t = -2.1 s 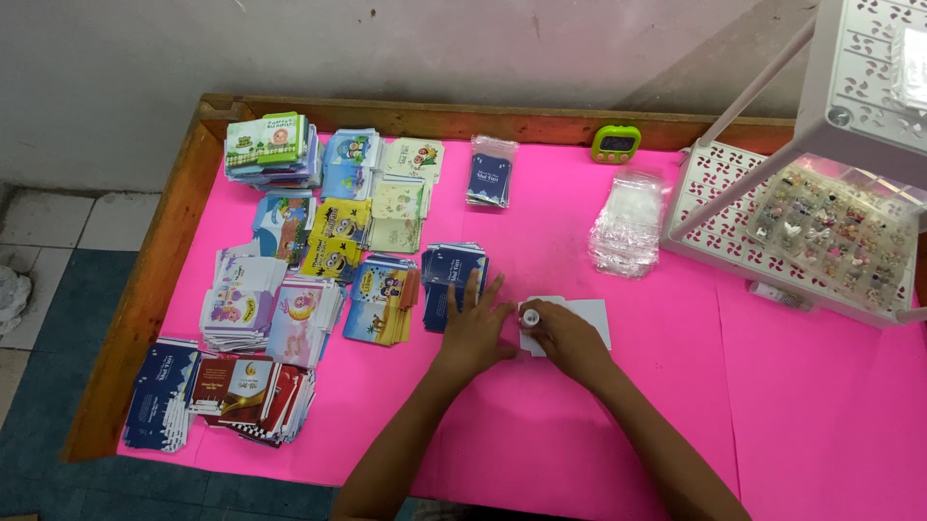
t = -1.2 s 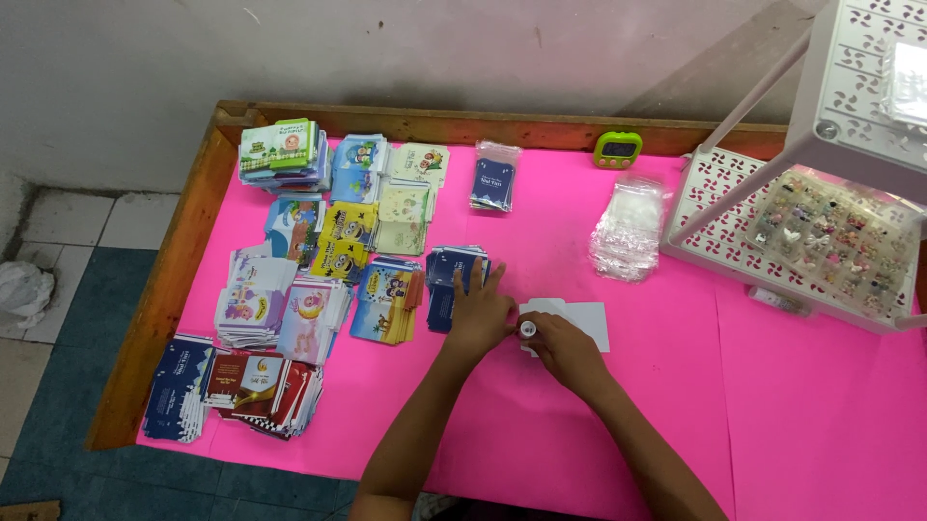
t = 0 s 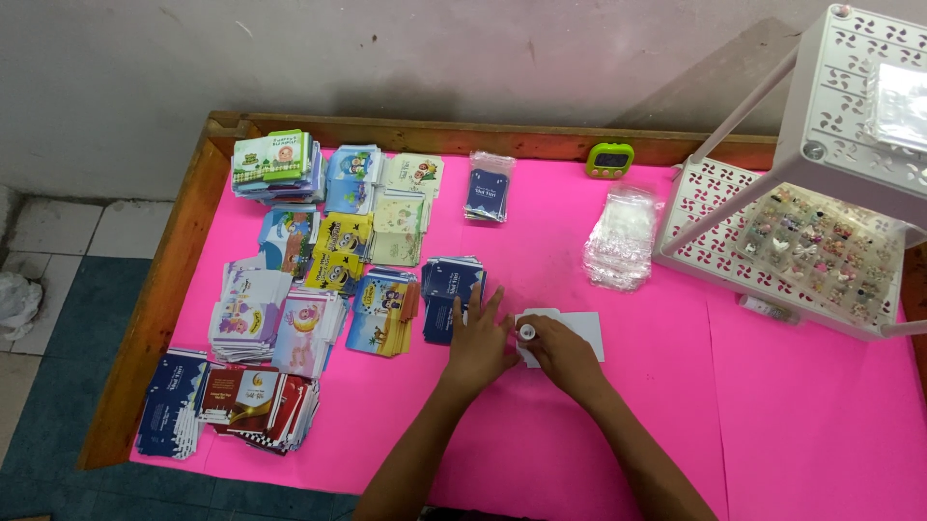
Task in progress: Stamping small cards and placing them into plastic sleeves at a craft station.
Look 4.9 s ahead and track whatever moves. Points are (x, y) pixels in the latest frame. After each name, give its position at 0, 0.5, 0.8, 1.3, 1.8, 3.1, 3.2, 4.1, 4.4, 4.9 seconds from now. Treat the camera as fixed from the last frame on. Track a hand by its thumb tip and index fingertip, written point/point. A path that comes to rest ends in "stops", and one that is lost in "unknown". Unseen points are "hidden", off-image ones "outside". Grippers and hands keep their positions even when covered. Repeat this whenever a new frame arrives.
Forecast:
white glue stick: (526, 333) (524, 309) (531, 336) (523, 317) (522, 313) (522, 314) (524, 327) (528, 344) (527, 354) (524, 346)
left hand: (518, 356)/(512, 319) (519, 356)/(509, 314) (518, 355)/(509, 315) (518, 355)/(507, 314) (519, 356)/(506, 314) (520, 356)/(509, 313) (518, 355)/(513, 319) (497, 336)/(517, 325) (497, 338)/(517, 326) (503, 358)/(518, 327)
right hand: (528, 342)/(519, 324) (525, 321)/(519, 303) (530, 345)/(521, 328) (524, 327)/(514, 308) (524, 322)/(514, 305) (522, 324)/(512, 305) (523, 335)/(516, 317) (527, 354)/(518, 336) stops

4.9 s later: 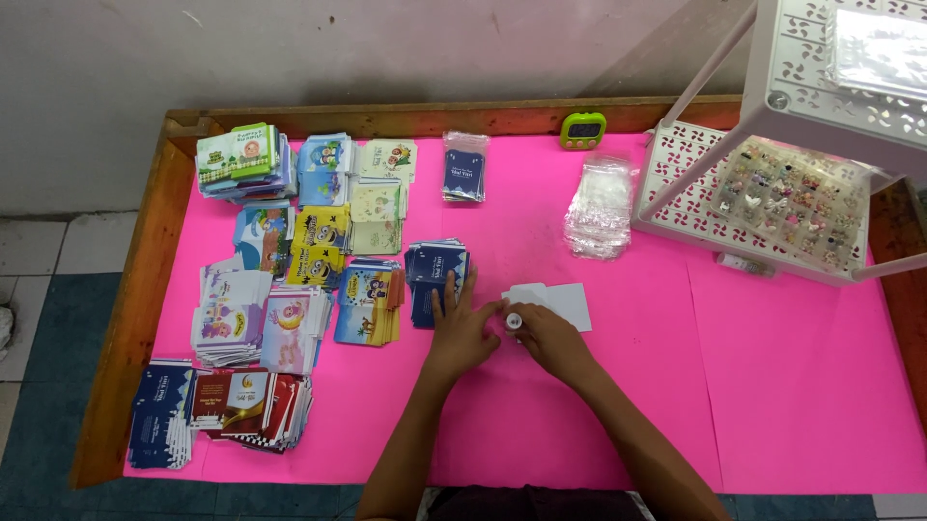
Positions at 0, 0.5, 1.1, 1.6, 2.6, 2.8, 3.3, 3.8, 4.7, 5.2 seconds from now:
white glue stick: (513, 323) (506, 303) (505, 290) (513, 308) (507, 290) (520, 318) (526, 335) (522, 336) (558, 330) (548, 331)
left hand: (493, 336)/(505, 304) (506, 327)/(494, 291) (510, 330)/(488, 290) (509, 330)/(487, 296) (507, 331)/(493, 305) (507, 331)/(501, 309) (509, 328)/(505, 312) (510, 327)/(505, 311) (512, 336)/(504, 310) (512, 337)/(504, 310)
right hand: (514, 332)/(506, 314) (507, 314)/(501, 293) (505, 300)/(498, 281) (516, 319)/(507, 300) (506, 300)/(501, 282) (522, 327)/(512, 310) (529, 344)/(517, 327) (521, 345)/(511, 328) (560, 345)/(550, 322) (550, 345)/(539, 324)

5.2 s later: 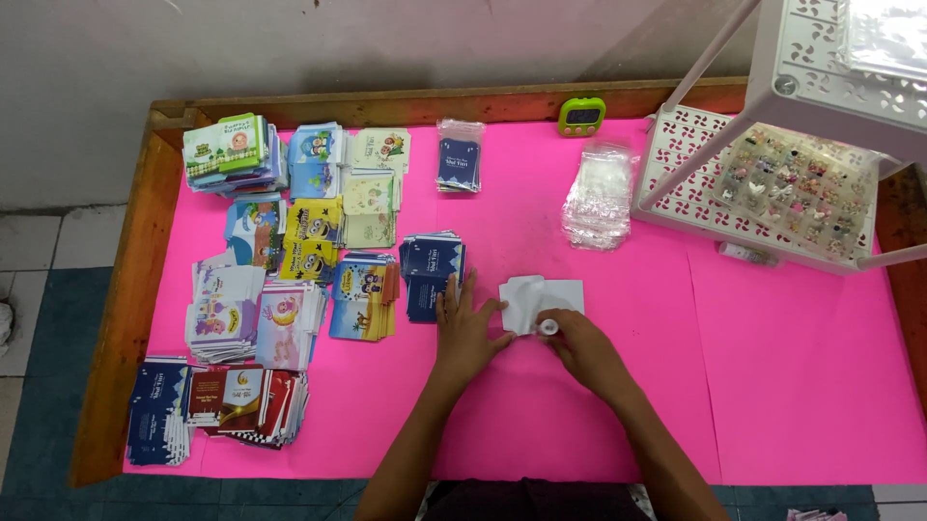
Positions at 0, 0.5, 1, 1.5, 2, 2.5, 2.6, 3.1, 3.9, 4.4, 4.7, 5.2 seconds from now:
white glue stick: (547, 327) (531, 333) (534, 329) (571, 323) (585, 275) (595, 318) (593, 309) (592, 294) (509, 310) (507, 319) (497, 288) (503, 306)
left hand: (511, 333)/(503, 305) (512, 332)/(504, 306) (511, 331)/(503, 305) (512, 333)/(510, 306) (556, 336)/(574, 318) (560, 336)/(575, 318) (560, 335)/(575, 318) (559, 337)/(575, 319) (517, 363)/(519, 344) stops
right hand: (550, 341)/(539, 320) (532, 343)/(521, 326) (534, 341)/(524, 320) (568, 336)/(559, 315) (582, 289)/(582, 271) (592, 328)/(590, 309) (589, 321)/(589, 300) (588, 306)/(588, 286) (511, 318)/(502, 300) (516, 323)/(506, 325) (499, 293)/(493, 289) (502, 313)/(492, 297)

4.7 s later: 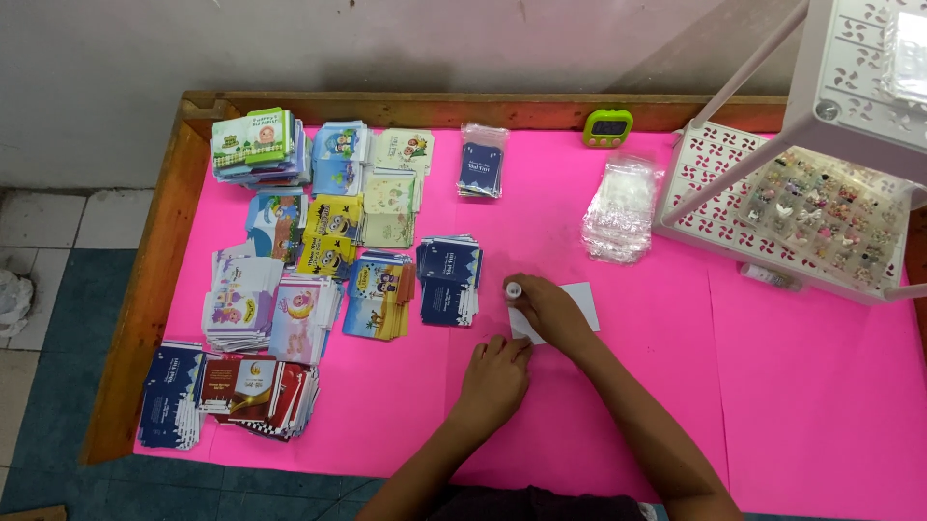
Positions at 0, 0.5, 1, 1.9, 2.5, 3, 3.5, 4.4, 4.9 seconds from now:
white glue stick: (513, 292) (518, 311) (519, 312) (529, 331) (533, 333) (551, 329) (578, 328) (604, 317) (605, 306)
left hand: (523, 366)/(529, 347) (525, 369)/(529, 352) (512, 359)/(516, 348) (500, 333)/(512, 323) (517, 327)/(514, 320) (521, 334)/(515, 319) (521, 334)/(516, 318) (520, 335)/(512, 296) (521, 335)/(508, 291)
right hand: (515, 298)/(509, 293) (516, 318)/(507, 301) (518, 321)/(510, 305) (527, 339)/(515, 324) (533, 342)/(521, 329) (551, 340)/(542, 322) (575, 340)/(566, 320) (600, 329)/(599, 307) (601, 318)/(599, 298)

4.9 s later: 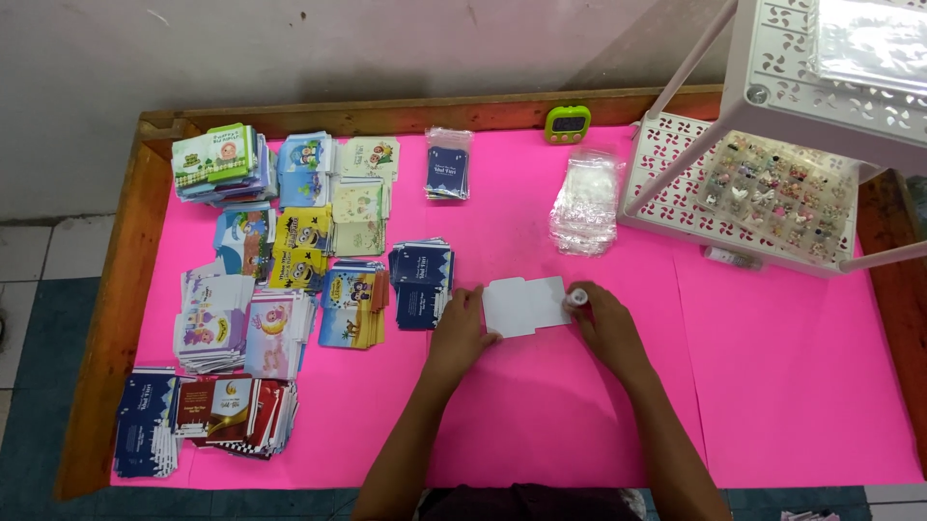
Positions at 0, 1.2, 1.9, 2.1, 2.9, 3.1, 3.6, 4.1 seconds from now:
white glue stick: (577, 298) (512, 331) (489, 290) (489, 311) (516, 302) (532, 294) stops
right hand: (574, 310)/(570, 291) (516, 342)/(504, 324) (491, 299)/(482, 282) (492, 319)/(480, 303) (504, 315)/(504, 298) (520, 303)/(522, 291) stops

